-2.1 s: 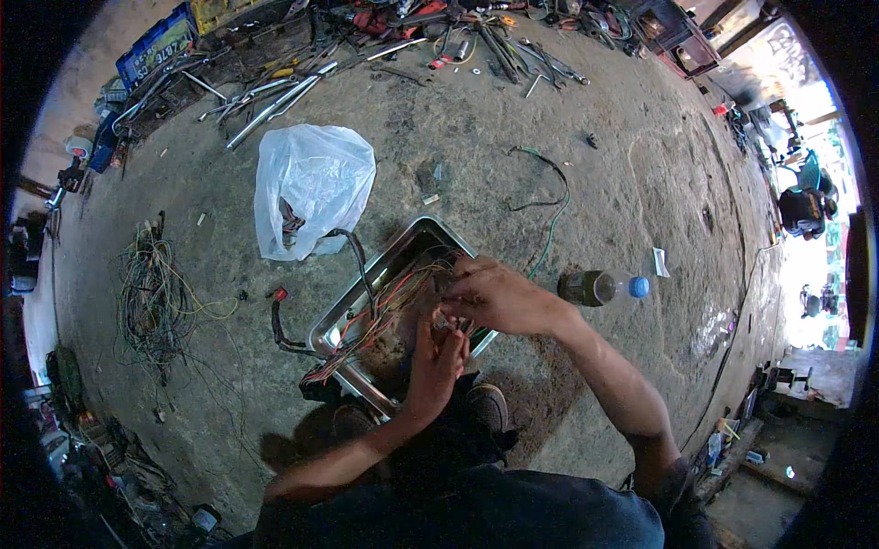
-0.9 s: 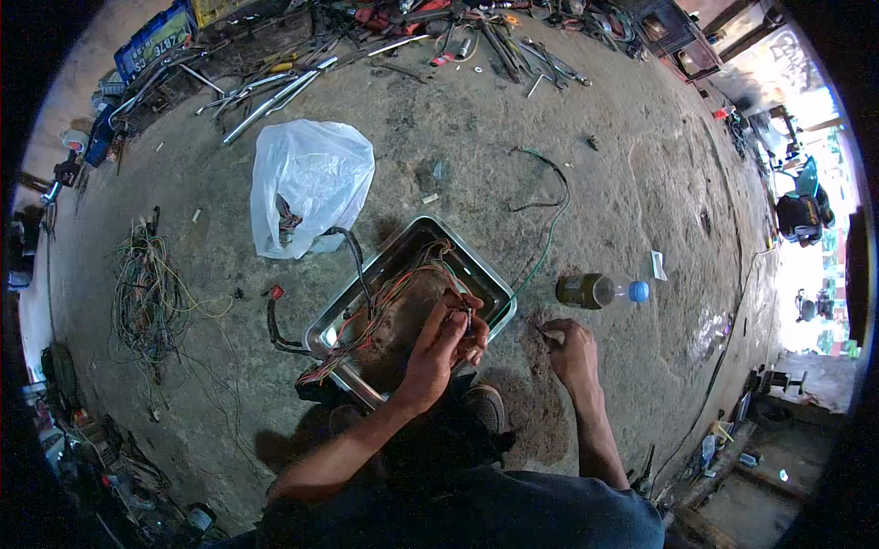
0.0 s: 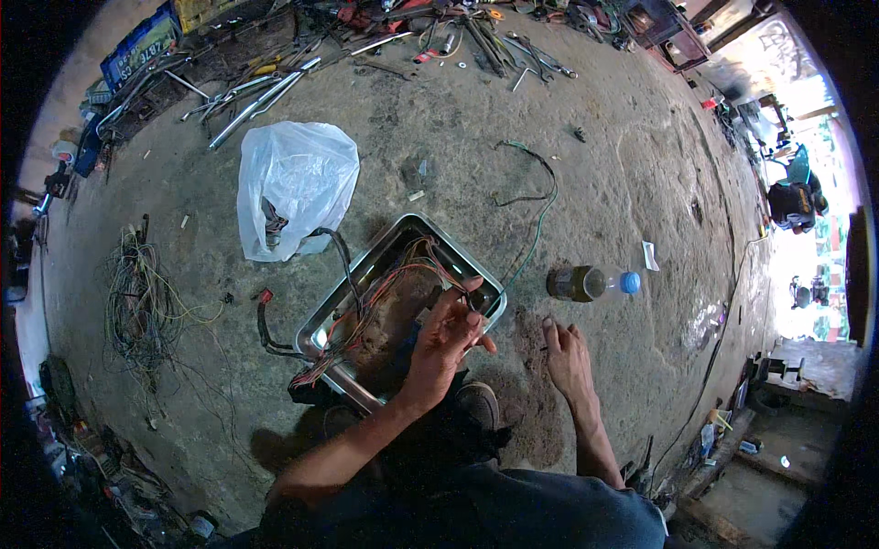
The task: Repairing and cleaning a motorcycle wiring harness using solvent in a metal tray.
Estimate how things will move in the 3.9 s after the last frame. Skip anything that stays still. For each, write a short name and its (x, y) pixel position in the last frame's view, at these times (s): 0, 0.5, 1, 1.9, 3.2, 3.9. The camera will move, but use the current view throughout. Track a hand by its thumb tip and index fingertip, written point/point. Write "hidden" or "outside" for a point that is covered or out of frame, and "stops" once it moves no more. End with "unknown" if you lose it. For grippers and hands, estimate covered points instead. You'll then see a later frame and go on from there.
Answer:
small black tape scrap: (548, 321) (561, 328) (578, 339) stops
left hand: (474, 318)/(478, 281) (478, 322)/(467, 282) (462, 325)/(463, 287) (461, 339)/(459, 308) (455, 315)/(450, 327) (424, 290)/(415, 323)
right hand: (551, 332)/(551, 330) (517, 324)/(517, 306) (470, 316)/(473, 308) (475, 310)/(474, 297) (468, 304)/(468, 298) (486, 277)/(470, 265)

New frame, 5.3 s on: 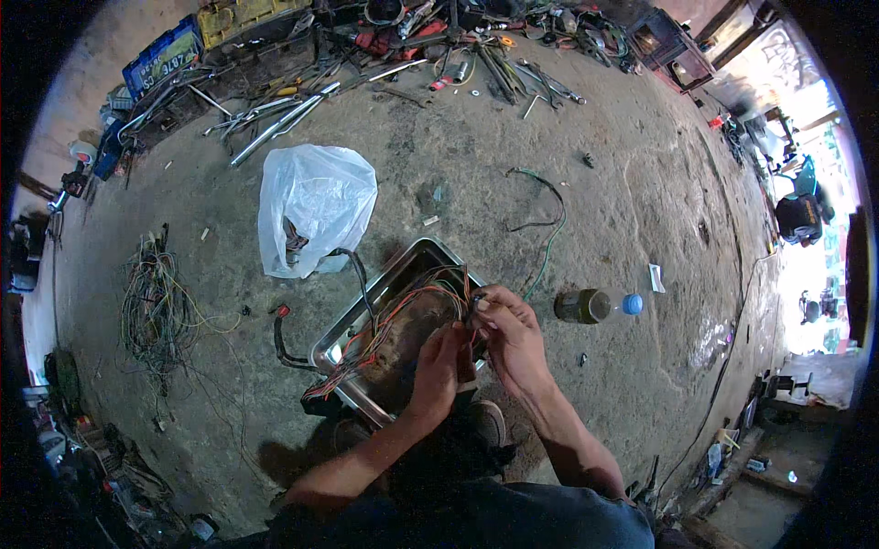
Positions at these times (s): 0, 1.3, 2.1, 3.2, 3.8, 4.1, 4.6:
left hand: (462, 338)/(463, 329) (445, 319)/(428, 349) (461, 330)/(449, 363) (443, 311)/(448, 335) (445, 307)/(441, 335) (454, 313)/(449, 317) (463, 309)/(454, 307)
right hand: (481, 304)/(478, 301) (465, 314)/(442, 298) (464, 340)/(450, 312) (530, 295)/(513, 275) (464, 306)/(454, 305) (483, 304)/(475, 307) (492, 297)/(469, 266)

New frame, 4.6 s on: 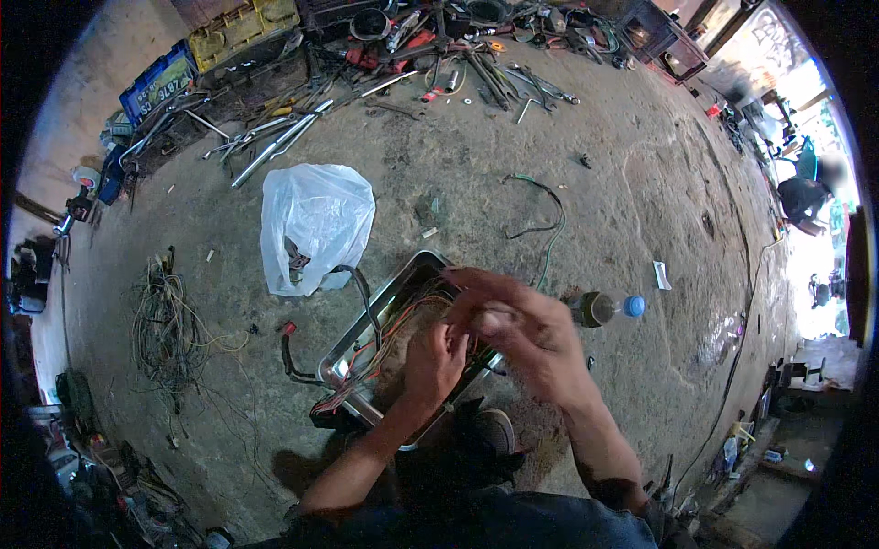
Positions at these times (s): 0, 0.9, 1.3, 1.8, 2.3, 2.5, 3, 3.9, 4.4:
left hand: (463, 320)/(455, 318) (441, 311)/(444, 334) (467, 335)/(453, 319) (424, 306)/(433, 327) (457, 329)/(468, 344) (450, 329)/(459, 347) (462, 337)/(464, 337) (444, 325)/(451, 341) (465, 347)/(472, 339)
right hand: (485, 309)/(462, 279) (468, 311)/(463, 311) (461, 328)/(463, 310) (480, 334)/(470, 319) (466, 322)/(454, 320) (474, 322)/(464, 326) (420, 394)/(405, 373) (488, 318)/(481, 326) (453, 359)/(453, 344)

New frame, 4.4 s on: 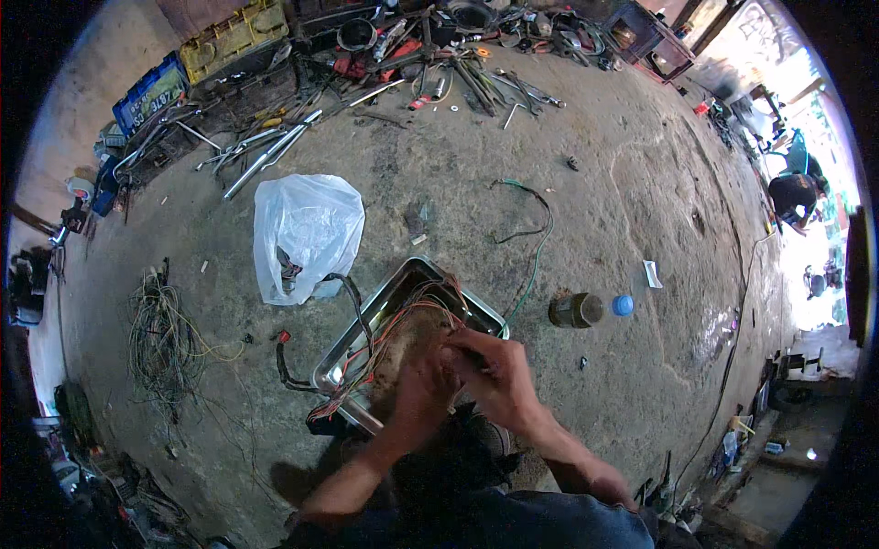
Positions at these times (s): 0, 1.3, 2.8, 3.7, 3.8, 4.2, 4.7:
black electrical tape strip: hidden hidden hidden (481, 334) (485, 334) (496, 334) (522, 349)
left hand: (455, 351)/(462, 343) (468, 349)/(483, 356) (448, 344)/(471, 353) (455, 351)/(469, 355) (455, 351)/(468, 352) (446, 350)/(463, 357) (422, 323)/(444, 326)
right hand: (443, 363)/(443, 348) (473, 343)/(460, 344) (494, 280)/(471, 260) (486, 327)/(512, 348) (492, 325)/(518, 347) (511, 329)/(540, 354) (534, 367)/(534, 362)

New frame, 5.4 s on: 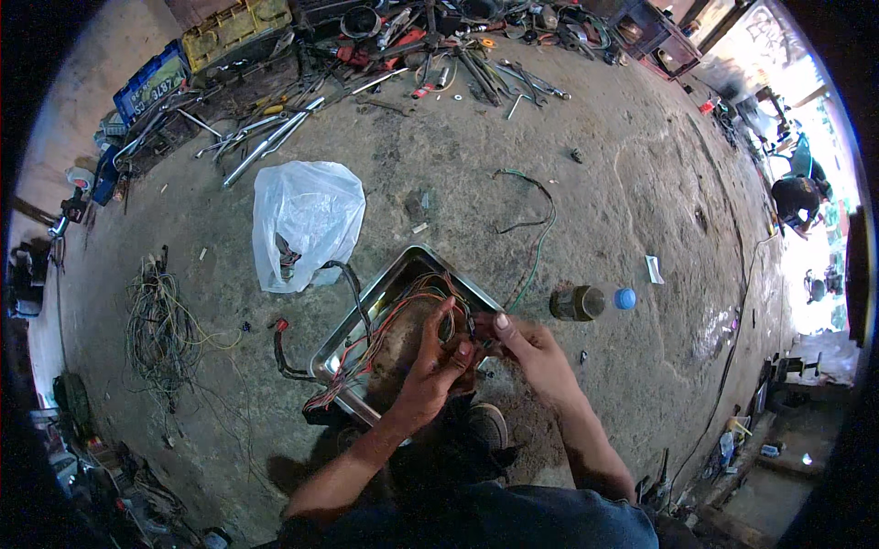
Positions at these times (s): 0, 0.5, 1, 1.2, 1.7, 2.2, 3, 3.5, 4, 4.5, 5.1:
multicolored wiring harness: (389, 314) (388, 314) (386, 313) (387, 313) (386, 313) (390, 315) (391, 314) (395, 314) (396, 315) (391, 307) (370, 325)
left hand: (467, 344)/(449, 301) (471, 344)/(476, 310) (472, 350)/(461, 337) (468, 350)/(461, 342) (448, 332)/(470, 338) (452, 342)/(480, 351) (467, 342)/(470, 318) (470, 328)/(478, 321) (472, 314)/(470, 304) (444, 323)/(454, 320) (445, 343)/(449, 334)
right hand: (494, 320)/(479, 332) (482, 331)/(481, 329) (478, 341)/(479, 346) (469, 337)/(474, 340) (481, 320)/(465, 311) (480, 334)/(450, 336) (472, 333)/(483, 324) (487, 338)/(495, 327) (469, 360)/(457, 333) (437, 365)/(455, 330) (455, 356)/(462, 347)

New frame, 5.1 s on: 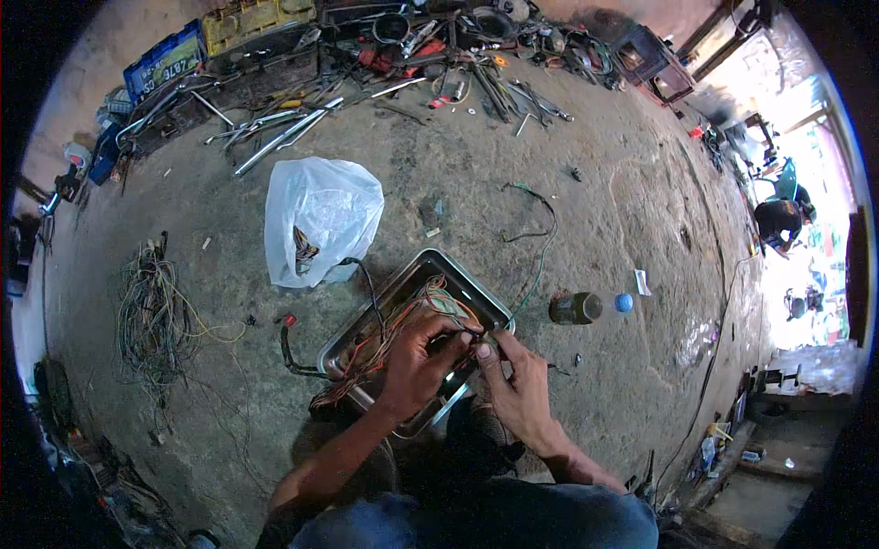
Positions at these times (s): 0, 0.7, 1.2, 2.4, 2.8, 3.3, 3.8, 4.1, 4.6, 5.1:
multicolored wiring harness: (398, 318) (375, 334) (385, 344) (397, 324) (393, 324) (398, 324) (409, 321) (406, 317) stops
left hand: (471, 337)/(472, 329) (445, 325)/(445, 289) (459, 333)/(434, 325) (455, 350)/(460, 345) (455, 367)/(459, 374) (397, 341)/(407, 339) (465, 336)/(436, 338) (468, 352)/(447, 359) (465, 347)/(455, 348) (441, 393)/(452, 370)
right hand: (481, 349)/(485, 341) (452, 363)/(447, 378) (456, 368)/(470, 369) (486, 352)/(495, 354) (484, 350)/(481, 371) (492, 355)/(482, 376) (469, 390)/(472, 374) (464, 393)/(467, 372) (477, 368)/(485, 367) (490, 351)/(480, 368)

